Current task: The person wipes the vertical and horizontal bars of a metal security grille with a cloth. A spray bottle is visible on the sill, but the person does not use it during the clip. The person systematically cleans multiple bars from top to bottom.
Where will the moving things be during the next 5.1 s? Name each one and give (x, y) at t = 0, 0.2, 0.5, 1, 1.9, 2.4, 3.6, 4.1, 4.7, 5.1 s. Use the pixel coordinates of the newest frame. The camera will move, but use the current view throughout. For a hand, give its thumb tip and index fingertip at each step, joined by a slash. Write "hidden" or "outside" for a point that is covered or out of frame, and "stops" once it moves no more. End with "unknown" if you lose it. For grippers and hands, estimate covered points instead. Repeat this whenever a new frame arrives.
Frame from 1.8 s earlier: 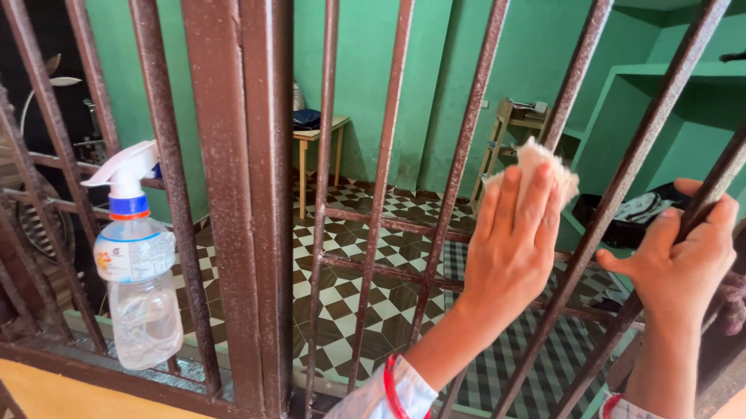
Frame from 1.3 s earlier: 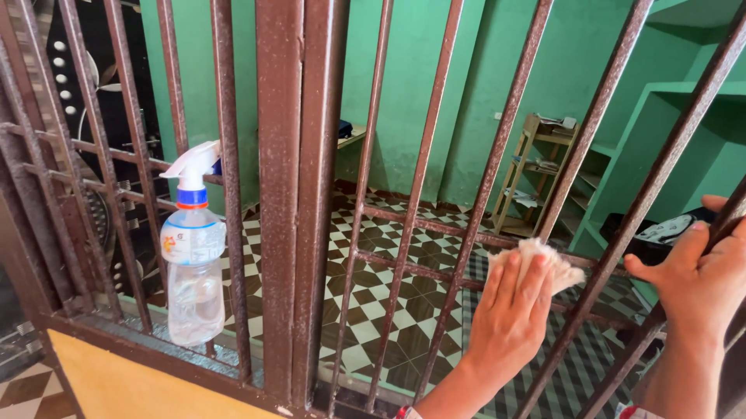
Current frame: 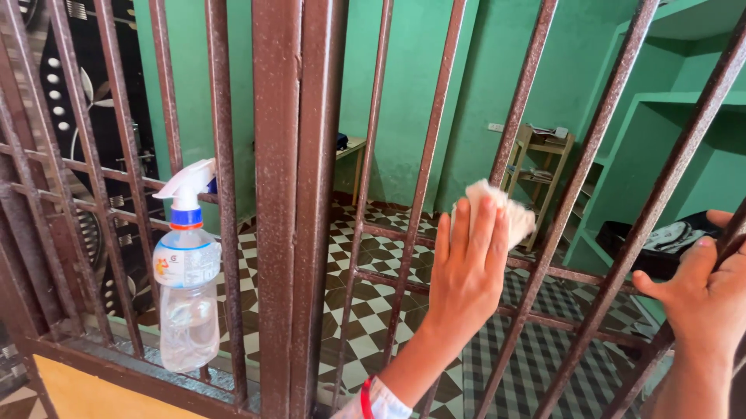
off-white cleaning cloth: (494, 209) (489, 251) (471, 287) (440, 378) (433, 232) (412, 331) (380, 170) (367, 211) (357, 281) (354, 308)
left hand: (495, 249)/(498, 212) (487, 280)/(495, 249) (476, 319)/(496, 293) (445, 411)/(455, 385) (424, 257)/(432, 224) (405, 359)/(411, 334) (382, 191)/(377, 169) (371, 231)/(371, 219) (361, 291)/(358, 284) (356, 321)/(352, 309)
right hand: (701, 243)/(710, 218) (701, 241)/(710, 218) (703, 240)/(710, 216) (708, 240)/(713, 224) (704, 246)/(707, 228) (704, 244)/(703, 224) (719, 251)/(719, 229) (714, 248)/(715, 239) (709, 251)/(715, 233) (711, 247)/(718, 227)

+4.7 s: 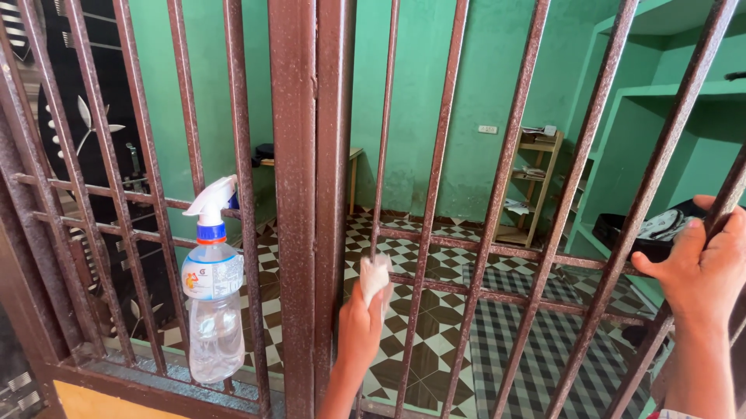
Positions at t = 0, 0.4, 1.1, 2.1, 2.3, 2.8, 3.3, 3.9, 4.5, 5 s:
off-white cleaning cloth: (374, 279) (371, 306) (354, 372) (437, 237) (428, 278) (414, 389) (511, 185) (523, 171) (502, 201) (484, 275)
left hand: (379, 289)/(375, 282) (374, 318)/(369, 308) (372, 366)/(371, 345) (446, 269)/(442, 230) (429, 305)/(430, 275) (407, 403)/(409, 382) (510, 223)/(507, 183) (541, 250)/(483, 153) (460, 154)/(451, 142) (454, 153)/(454, 180)
right hand: (694, 224)/(699, 208) (696, 220)/(701, 202) (692, 222)/(696, 205) (629, 249)/(671, 238) (621, 245)/(664, 239) (648, 237)/(667, 223) (691, 227)/(696, 212) (494, 270)/(540, 177) (480, 216)/(499, 160) (442, 300)/(456, 251)

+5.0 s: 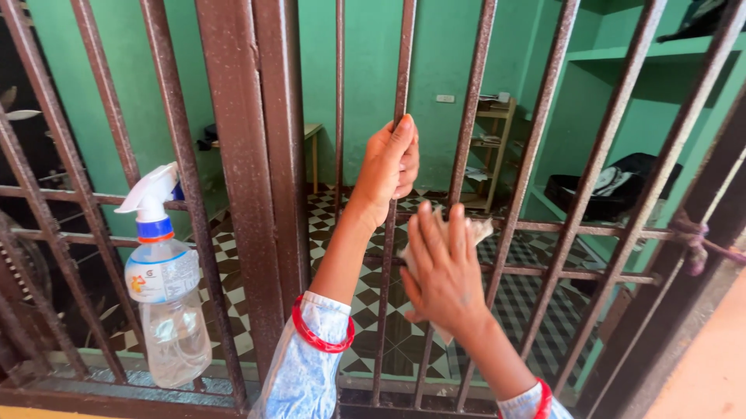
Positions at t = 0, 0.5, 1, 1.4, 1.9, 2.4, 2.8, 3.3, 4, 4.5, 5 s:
off-white cleaning cloth: (445, 240) (434, 312) (551, 252) (507, 134) (488, 223) (480, 300) (604, 137) (581, 164) (535, 292) (546, 342) (675, 103)
right hand: (406, 268)/(416, 218) (395, 367)/(412, 302) (538, 265)/(555, 247) (496, 179)/(510, 133) (465, 271)/(472, 226) (463, 362)/(464, 306) (573, 203)/(593, 150) (518, 244)/(551, 173) (494, 374)/(496, 294) (507, 402)/(533, 358) (640, 158)/(684, 91)

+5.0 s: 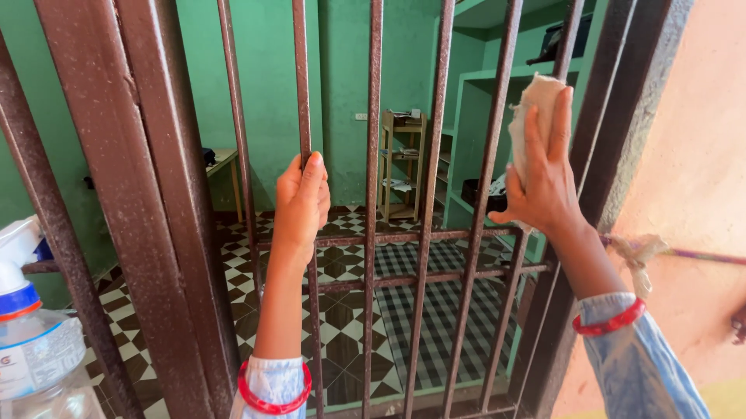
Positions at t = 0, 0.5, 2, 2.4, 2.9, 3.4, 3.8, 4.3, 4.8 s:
off-white cleaning cloth: (537, 119) (514, 207) (589, 117) (570, 147) (556, 243) (529, 318) (521, 364) (525, 115) (510, 192)
right hand: (520, 165)/(542, 109) (490, 257)/(506, 215) (573, 166)/(588, 128) (552, 202)/(561, 160) (519, 307)/(533, 247) (504, 364)/(521, 328) (491, 413)/(520, 366) (501, 184)/(526, 128) (485, 244)/(512, 199)

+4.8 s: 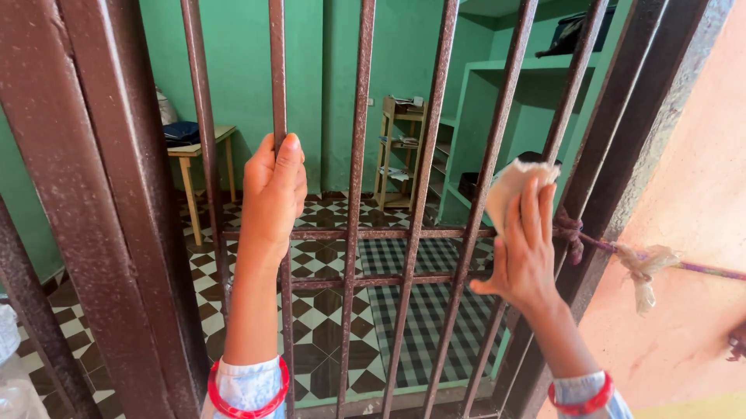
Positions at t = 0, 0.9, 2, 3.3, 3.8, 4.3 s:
off-white cleaning cloth: (518, 189) (495, 292) (498, 112) (448, 348) (469, 162) (438, 244)
right hand: (485, 245)/(520, 197) (453, 360)/(477, 297) (469, 164)/(498, 93) (418, 391)/(440, 347) (410, 222)/(435, 155) (374, 290)/(402, 234)

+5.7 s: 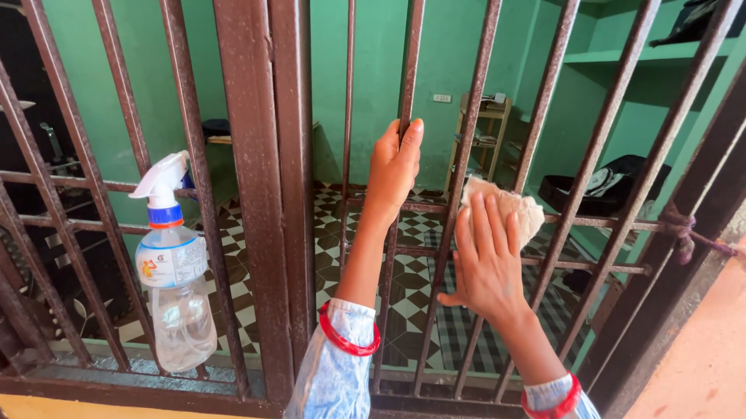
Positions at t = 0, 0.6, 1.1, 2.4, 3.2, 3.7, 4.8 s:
off-white cleaning cloth: (501, 209) (485, 253) (469, 101) (477, 208) (449, 295) (418, 281) (408, 148)
left hand: (417, 122)/(419, 143) (414, 122)/(418, 149) (404, 122)/(415, 154) (477, 232)/(469, 186) (442, 311)/(443, 285) (420, 286)/(413, 272) (415, 170)/(409, 139)
right hand: (444, 283)/(464, 209) (439, 303)/(477, 263) (416, 222)/(439, 121) (574, 171)/(617, 132) (567, 167)/(580, 164) stops

